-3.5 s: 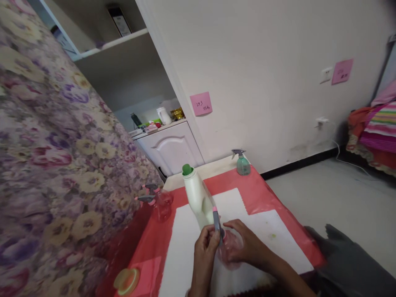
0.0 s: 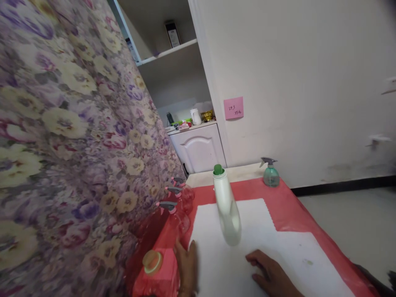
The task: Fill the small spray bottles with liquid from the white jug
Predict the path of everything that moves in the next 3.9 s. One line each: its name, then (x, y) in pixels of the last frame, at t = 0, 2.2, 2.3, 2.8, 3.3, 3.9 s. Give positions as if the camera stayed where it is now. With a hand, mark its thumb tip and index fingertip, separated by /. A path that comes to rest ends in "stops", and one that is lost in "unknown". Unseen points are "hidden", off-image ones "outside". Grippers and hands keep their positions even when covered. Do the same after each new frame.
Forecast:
green spray bottle: (270, 175) (295, 171) (297, 182) (261, 252) (258, 258) (256, 260)
left hand: (192, 240)/(184, 232) (215, 237)/(211, 225) (216, 236)/(212, 224) (216, 234)/(213, 224) (214, 239)/(213, 228) (241, 273)/(240, 255)
right hand: (258, 278)/(246, 261) (291, 175)/(300, 167) (293, 186)/(299, 176) (260, 266)/(260, 238) (263, 285)/(259, 240) (263, 281)/(263, 246)

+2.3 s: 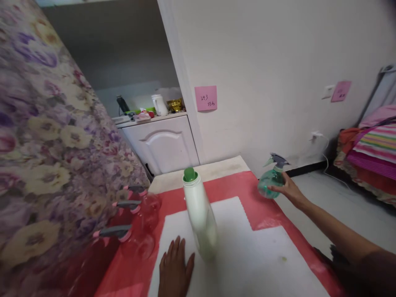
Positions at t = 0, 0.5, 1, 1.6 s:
green spray bottle: (272, 181) (245, 277) (241, 284) (239, 284)
left hand: (189, 257)/(183, 242) (189, 255)/(184, 241) (187, 262)/(185, 247) outside/(218, 277)
right hand: (268, 186)/(272, 175) (243, 293)/(241, 255) outside/(239, 256) outside/(244, 264)

